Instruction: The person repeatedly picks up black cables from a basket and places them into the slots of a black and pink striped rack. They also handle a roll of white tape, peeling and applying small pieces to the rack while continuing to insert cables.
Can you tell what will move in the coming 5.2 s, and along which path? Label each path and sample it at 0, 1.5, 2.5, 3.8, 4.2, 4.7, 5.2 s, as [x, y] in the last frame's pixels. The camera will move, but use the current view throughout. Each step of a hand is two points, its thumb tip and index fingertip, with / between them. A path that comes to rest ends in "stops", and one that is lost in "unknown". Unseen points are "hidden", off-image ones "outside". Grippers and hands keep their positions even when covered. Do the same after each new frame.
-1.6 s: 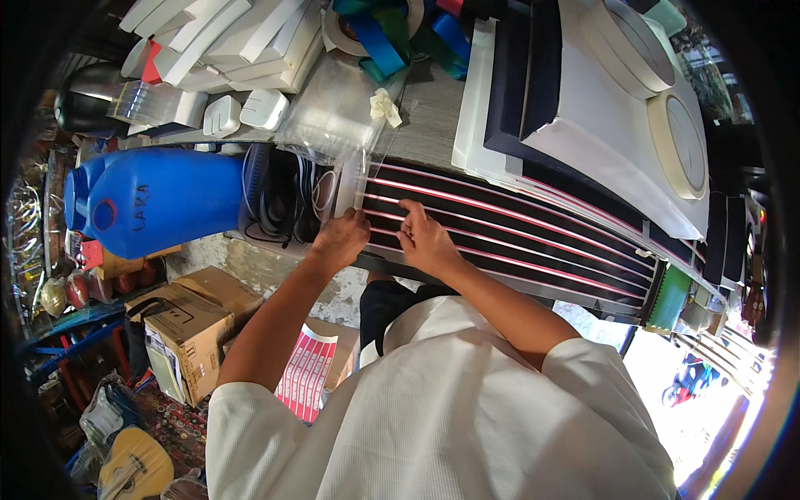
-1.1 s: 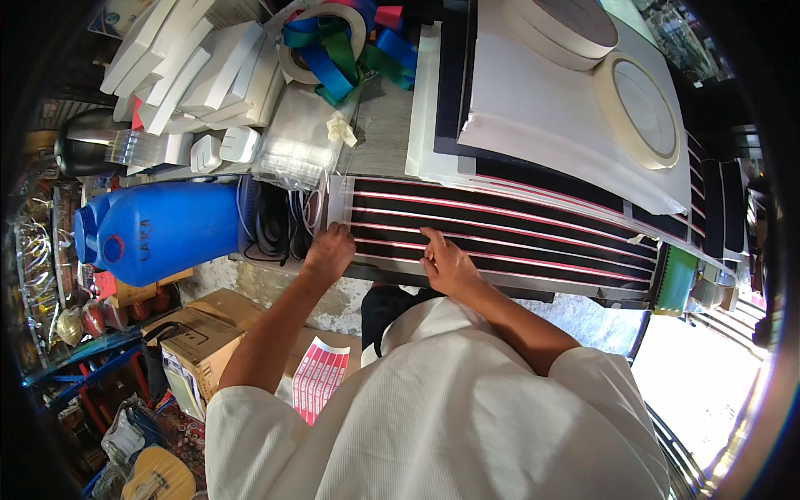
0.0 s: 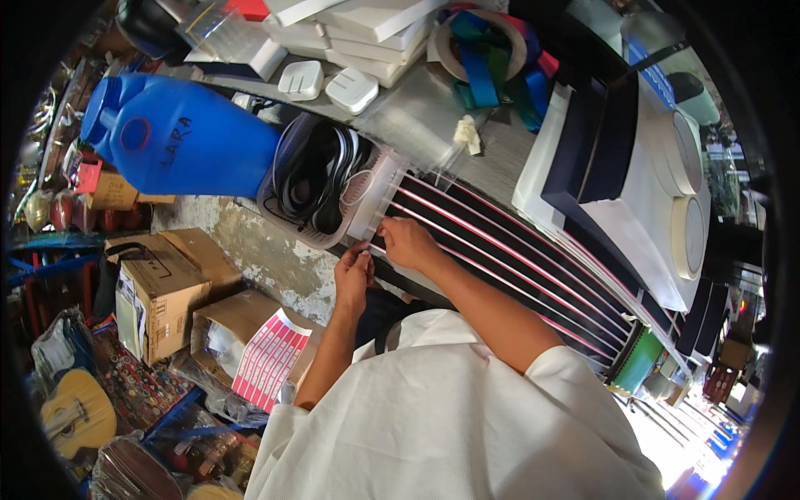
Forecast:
translucent white tape strip: [380, 209] [385, 204] [387, 199] [392, 192] stops
left hand: [367, 253]/[369, 243] [364, 251]/[373, 240] [370, 259]/[370, 250] [380, 239]/[379, 228] stops
right hand: [386, 232]/[383, 233] [376, 227]/[376, 227] [402, 229]/[398, 226] [386, 217]/[386, 215] [388, 212]/[387, 215] [386, 212]/[381, 213] [391, 213]/[389, 216]

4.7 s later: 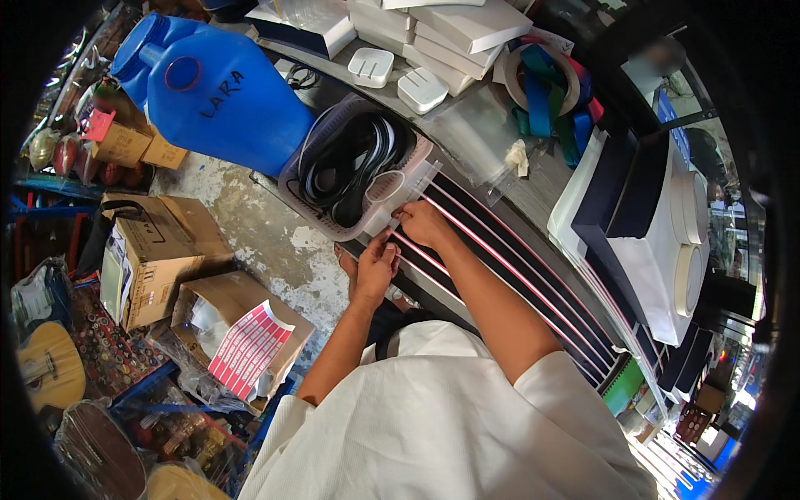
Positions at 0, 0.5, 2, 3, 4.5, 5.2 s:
left hand: [394, 243]/[393, 229] [395, 244]/[393, 231] [389, 239]/[395, 229] [399, 246]/[397, 230] [398, 240]/[390, 221] [400, 228]/[397, 215]
right hand: [402, 215]/[396, 216] [407, 218]/[403, 221] [405, 219]/[399, 220] [405, 221]/[400, 221] [429, 221]/[426, 213] [416, 210]/[413, 208]

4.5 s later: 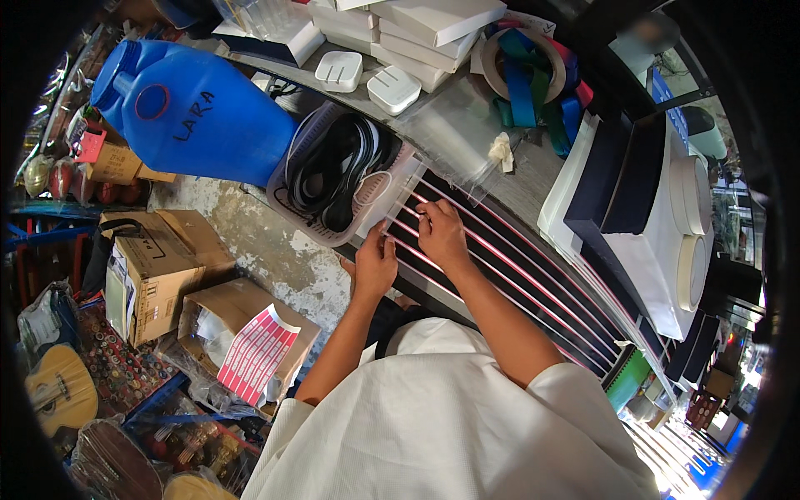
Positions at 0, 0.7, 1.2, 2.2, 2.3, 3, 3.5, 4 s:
left hand: [392, 239]/[383, 221] [394, 227]/[391, 215] [394, 228]/[392, 216] [394, 224]/[395, 211] [395, 225]/[396, 211] [401, 230]/[401, 217] [388, 282]/[385, 262] [395, 269]/[391, 245]
right hand: [423, 218]/[419, 210] [408, 208]/[405, 206] [404, 203]/[401, 204] [405, 202]/[399, 203] [405, 203]/[398, 203] [413, 206]/[406, 207] [415, 247]/[407, 227] [404, 238]/[394, 218]

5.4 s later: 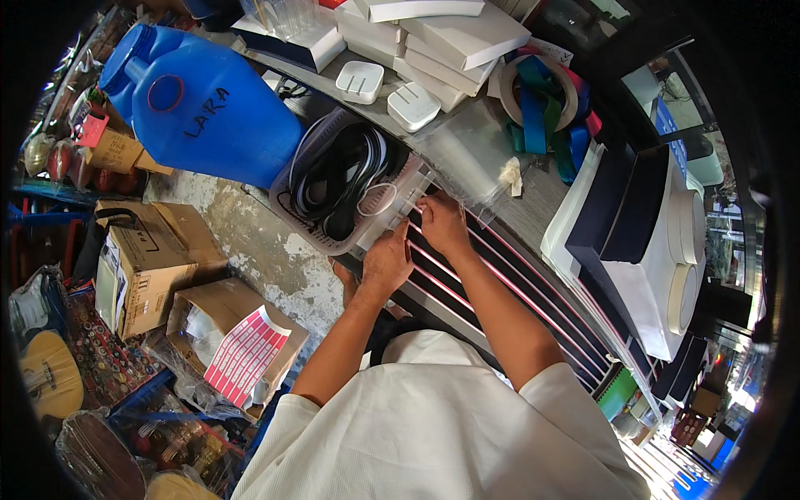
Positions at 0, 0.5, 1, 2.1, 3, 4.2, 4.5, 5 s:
left hand: [406, 243]/[403, 219] [408, 249]/[407, 220] [410, 250]/[410, 222] [412, 252]/[412, 223] [413, 256]/[409, 236] [419, 224]/[415, 209] [418, 224]/[413, 207] [420, 208]/[413, 190]
right hand: [423, 208]/[420, 204] [424, 210]/[420, 207] [425, 208]/[422, 206] [421, 205]/[418, 205] [410, 222]/[407, 220] [421, 193]/[419, 197] [420, 190]/[417, 193] [431, 188]/[429, 191]

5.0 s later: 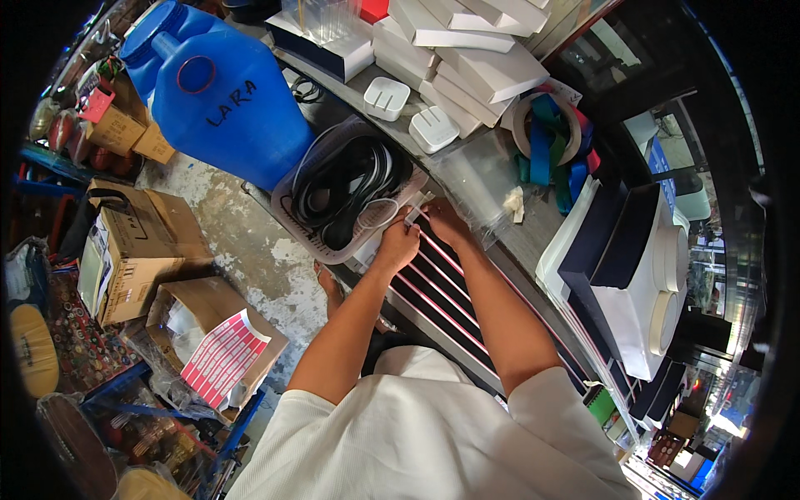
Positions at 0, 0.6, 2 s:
left hand: [415, 226]/[410, 208] [412, 227]/[412, 211] [392, 261]/[386, 224]
right hand: [427, 207]/[424, 209] [419, 208]/[416, 210] [412, 224]/[409, 222]

